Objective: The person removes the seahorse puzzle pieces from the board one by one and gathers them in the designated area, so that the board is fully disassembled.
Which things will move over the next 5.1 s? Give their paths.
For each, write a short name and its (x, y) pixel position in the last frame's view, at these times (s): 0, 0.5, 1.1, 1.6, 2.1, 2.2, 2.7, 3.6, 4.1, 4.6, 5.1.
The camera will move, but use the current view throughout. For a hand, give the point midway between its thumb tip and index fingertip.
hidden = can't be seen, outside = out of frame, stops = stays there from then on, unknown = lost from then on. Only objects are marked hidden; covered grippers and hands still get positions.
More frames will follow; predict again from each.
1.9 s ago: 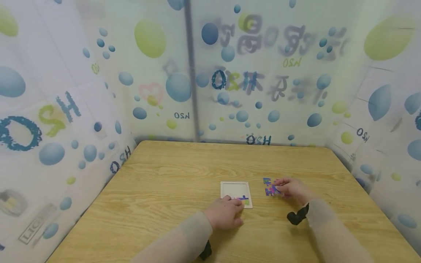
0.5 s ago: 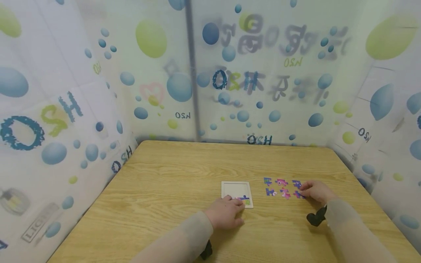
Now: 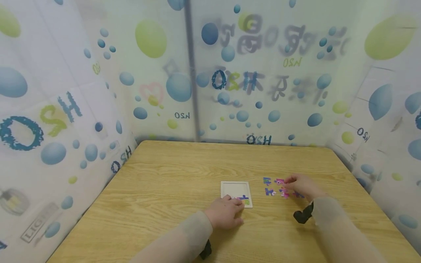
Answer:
right hand: (280, 186) (246, 192) (240, 198) (240, 198) (239, 197) (240, 197) (238, 197) (223, 199) stops

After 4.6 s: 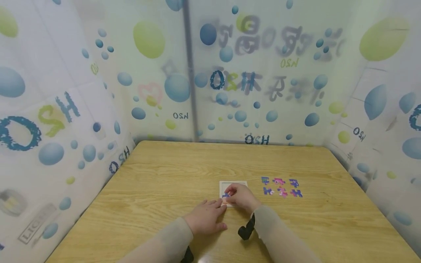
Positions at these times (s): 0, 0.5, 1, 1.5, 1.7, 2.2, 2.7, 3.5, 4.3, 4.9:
blue and peach puzzle piece: (226, 198) (226, 198) (226, 198) (226, 198) (226, 197) (229, 196) (244, 192) (272, 202) stops
right hand: (222, 197) (222, 197) (222, 196) (222, 195) (224, 194) (226, 191) (241, 189) (270, 199) (267, 198) (235, 196)

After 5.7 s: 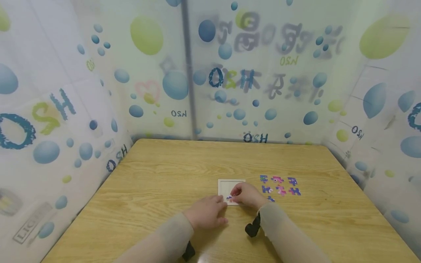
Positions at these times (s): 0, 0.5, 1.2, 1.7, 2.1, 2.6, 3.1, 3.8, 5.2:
pink puzzle piece with blue edge: (232, 199) (232, 199) (233, 198) (232, 198) (231, 198) (231, 198) (232, 197) (236, 195) (278, 198)
right hand: (228, 198) (228, 199) (229, 198) (229, 197) (229, 198) (229, 197) (229, 195) (232, 192) (276, 196)

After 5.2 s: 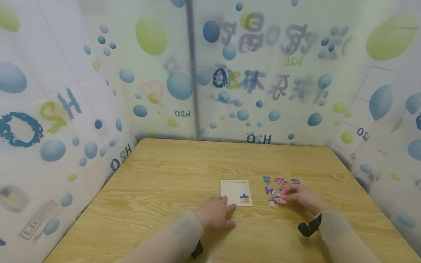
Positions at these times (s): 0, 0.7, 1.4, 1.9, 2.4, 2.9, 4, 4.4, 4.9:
pink puzzle piece with blue edge: (282, 199) (288, 204) stops
right hand: (279, 197) (287, 202) (286, 201) (270, 195) (247, 193) (238, 198) stops

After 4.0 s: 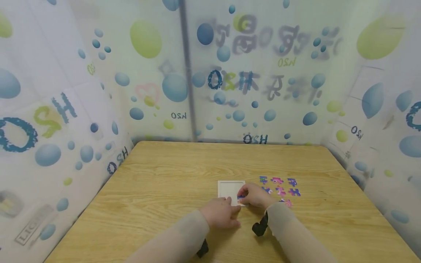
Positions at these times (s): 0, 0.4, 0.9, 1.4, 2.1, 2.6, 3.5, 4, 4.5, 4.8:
blue and yellow-green puzzle piece: (241, 199) (240, 198) (241, 198) (241, 198) (241, 198) (241, 197) (242, 198) (256, 197) (274, 196) (285, 198)
right hand: (235, 200) (235, 200) (235, 199) (236, 198) (238, 197) (237, 196) (239, 195) (252, 193) (270, 194) (282, 195)

